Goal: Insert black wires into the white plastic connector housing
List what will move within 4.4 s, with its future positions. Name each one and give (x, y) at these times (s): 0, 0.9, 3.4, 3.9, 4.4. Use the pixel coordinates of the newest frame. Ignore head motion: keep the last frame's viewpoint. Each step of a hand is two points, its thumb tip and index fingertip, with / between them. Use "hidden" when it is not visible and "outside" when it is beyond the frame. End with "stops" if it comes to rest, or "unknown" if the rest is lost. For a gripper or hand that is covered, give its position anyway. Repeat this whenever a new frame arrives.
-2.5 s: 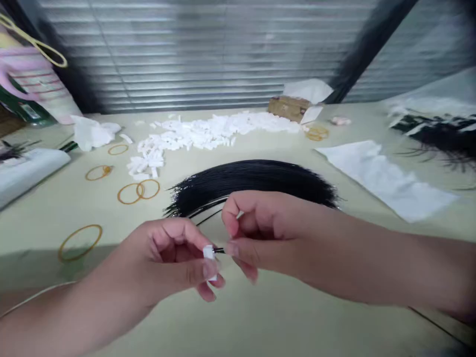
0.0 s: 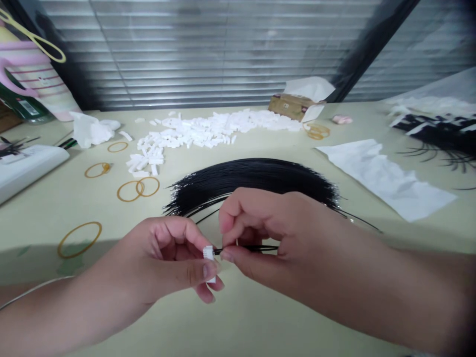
white plastic connector housing: (210, 264) (218, 287) hidden hidden hidden
small bunch of black wires: (260, 248) (259, 252) hidden hidden (195, 259)
left hand: (247, 288)/(214, 264) (255, 292)/(226, 288) unknown
right hand: (229, 251)/(229, 250) (220, 262)/(239, 296) unknown

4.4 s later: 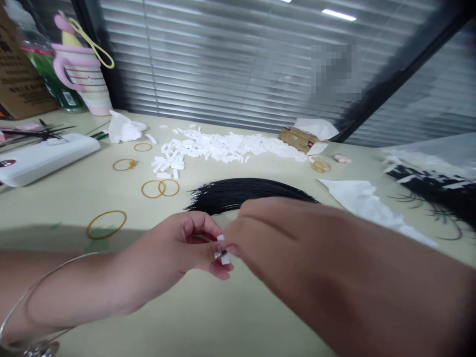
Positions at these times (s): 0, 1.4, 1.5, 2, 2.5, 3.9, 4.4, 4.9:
small bunch of black wires: (222, 253) (241, 235) (241, 235) (240, 234) (242, 234) (245, 235) (243, 236) (240, 236)
right hand: (237, 266)/(243, 302) (251, 253)/(246, 277) (253, 250)/(248, 278) (263, 265)/(252, 279) (231, 260)/(236, 262) (258, 259)/(262, 286) (224, 250)/(235, 265) (250, 257)/(262, 283)

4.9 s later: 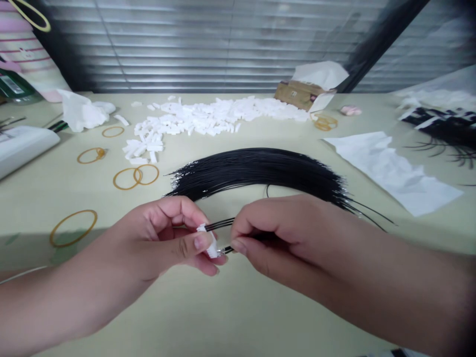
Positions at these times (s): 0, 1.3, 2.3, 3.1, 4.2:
white plastic connector housing: (209, 242) (210, 240) (209, 244) (209, 243) (219, 266)
small bunch of black wires: (227, 222) (227, 223) (225, 226) (224, 225) (445, 249)
left hand: (250, 245)/(214, 239) (252, 240)/(214, 241) (241, 250)/(211, 242) (240, 255)/(208, 253) unknown
right hand: (245, 241)/(258, 273) (222, 238)/(246, 263) (237, 245)/(274, 274) (232, 243)/(272, 279) (227, 248)/(248, 301)

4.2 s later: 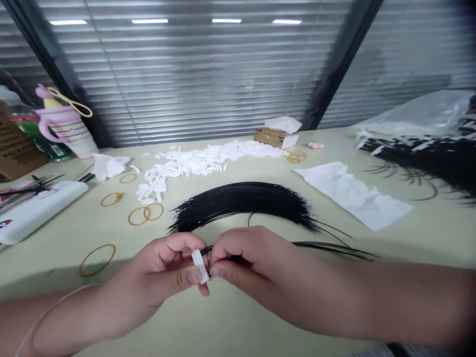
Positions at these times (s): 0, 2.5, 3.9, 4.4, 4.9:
white plastic connector housing: (200, 267) (209, 312) (205, 297) (192, 258) (194, 257)
small bunch of black wires: (312, 246) (283, 299) (250, 298) (223, 255) (223, 258)
single black wire: hidden (202, 225) (193, 241) (217, 243) (216, 244)
left hand: (220, 270)/(210, 278) (203, 327)/(216, 330) (212, 310)/(215, 296) (212, 273)/(202, 248) (215, 268)/(199, 255)
right hand: (211, 262)/(222, 295) (206, 224)/(208, 236) (209, 222)/(207, 241) (231, 235)/(241, 258) (227, 244)/(245, 254)

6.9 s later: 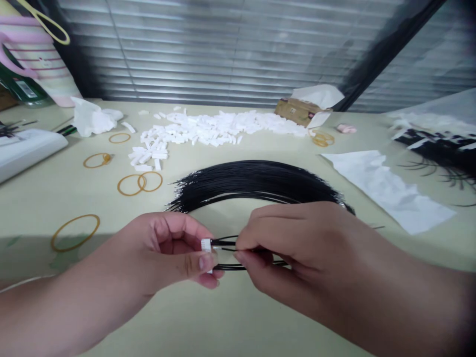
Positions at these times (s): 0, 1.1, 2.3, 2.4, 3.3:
white plastic connector housing: (207, 254) (213, 262) (222, 318) (220, 312) (208, 255)
small bunch of black wires: (238, 257) (284, 256) (301, 311) (294, 306) (237, 262)
single black wire: (231, 250) (242, 260) hidden hidden hidden
single black wire: hidden hidden hidden (193, 208) (226, 248)
left hand: (232, 270)/(215, 261) (228, 287)/(219, 267) (233, 342)/(222, 333) unknown
right hand: (253, 247)/(275, 286) (258, 234)/(253, 270) (207, 194)/(205, 211) (213, 190)/(210, 206) (258, 234)/(255, 277)

